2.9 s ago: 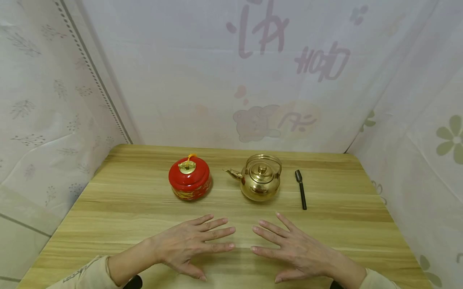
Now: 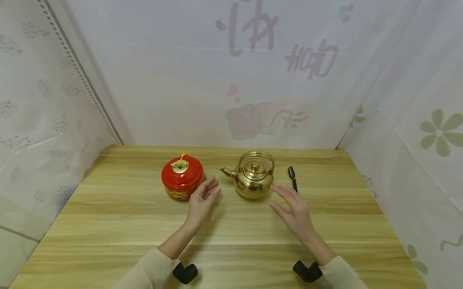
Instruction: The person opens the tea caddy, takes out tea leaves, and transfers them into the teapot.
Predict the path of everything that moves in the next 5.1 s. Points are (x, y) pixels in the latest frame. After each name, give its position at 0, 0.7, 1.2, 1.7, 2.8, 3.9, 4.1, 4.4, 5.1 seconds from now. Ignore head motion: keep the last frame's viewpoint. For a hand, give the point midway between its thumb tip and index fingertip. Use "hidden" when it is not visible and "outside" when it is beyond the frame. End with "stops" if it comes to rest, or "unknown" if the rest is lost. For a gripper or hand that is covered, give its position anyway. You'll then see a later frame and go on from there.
left hand: (212, 184) (213, 174) (215, 169) stops
right hand: (265, 197) (258, 180) (254, 173) (253, 170) (251, 166) stops

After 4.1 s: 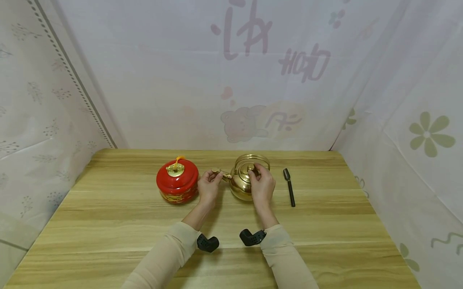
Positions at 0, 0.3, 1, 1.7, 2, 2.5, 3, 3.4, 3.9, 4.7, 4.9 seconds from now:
gold teapot lid: (250, 170) (249, 171) (249, 170) (249, 170) (249, 170) (251, 173) (255, 180) (264, 194) (267, 207) (264, 219) (264, 220)
right hand: (246, 167) (246, 167) (246, 168) (246, 167) (247, 167) (249, 169) (253, 179) (261, 192) (264, 207) (261, 219) (261, 221)

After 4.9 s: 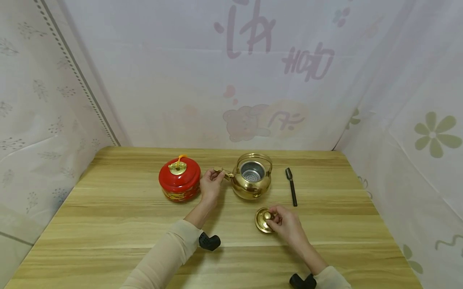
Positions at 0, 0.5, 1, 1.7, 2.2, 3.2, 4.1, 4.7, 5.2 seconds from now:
left hand: (217, 171) (216, 171) (216, 171) (216, 171) (215, 173) (202, 186) (159, 172) (154, 167) (159, 166)
right hand: (263, 220) (262, 221) (261, 221) (262, 219) (262, 212) (235, 199) (209, 194) (197, 188) (194, 183)

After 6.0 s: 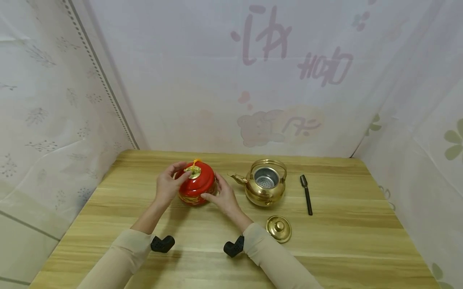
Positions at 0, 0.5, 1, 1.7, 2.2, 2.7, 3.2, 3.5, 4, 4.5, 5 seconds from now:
red tea caddy lid with tassel: (195, 177) (196, 176) (196, 176) (196, 176) (196, 176) (196, 176) (193, 173) (187, 171) (167, 173) (152, 182) (150, 192)
left hand: (182, 169) (185, 169) (186, 170) (187, 170) (187, 170) (187, 170) (184, 168) (177, 166) (156, 168) (142, 178) (139, 187)

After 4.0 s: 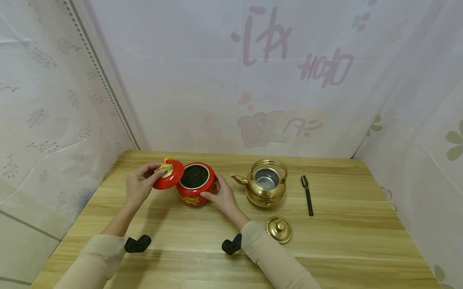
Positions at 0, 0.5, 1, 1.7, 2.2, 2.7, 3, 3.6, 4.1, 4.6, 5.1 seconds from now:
red tea caddy lid with tassel: (167, 173) (152, 183) (150, 193) (150, 199) (151, 201) (151, 202) (151, 202) (150, 203) (150, 203) (146, 203) (146, 203)
left hand: (157, 169) (142, 178) (140, 188) (140, 194) (141, 196) (140, 197) (141, 198) (140, 199) (140, 200) (142, 192) (159, 184)

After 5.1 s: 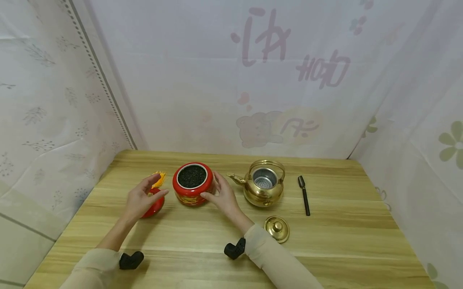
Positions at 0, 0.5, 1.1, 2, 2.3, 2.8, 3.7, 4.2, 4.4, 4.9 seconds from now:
dark tea scoop: (305, 195) (305, 195) (305, 195) (305, 195) (305, 195) (306, 195) (307, 194) (314, 184) (313, 182) (313, 167)
left hand: (157, 184) (166, 182) (173, 180) (177, 180) stops
right hand: (201, 182) (207, 183) (250, 182) (305, 199) (304, 205) (303, 208) (309, 206) (317, 195) (318, 191) (319, 177)

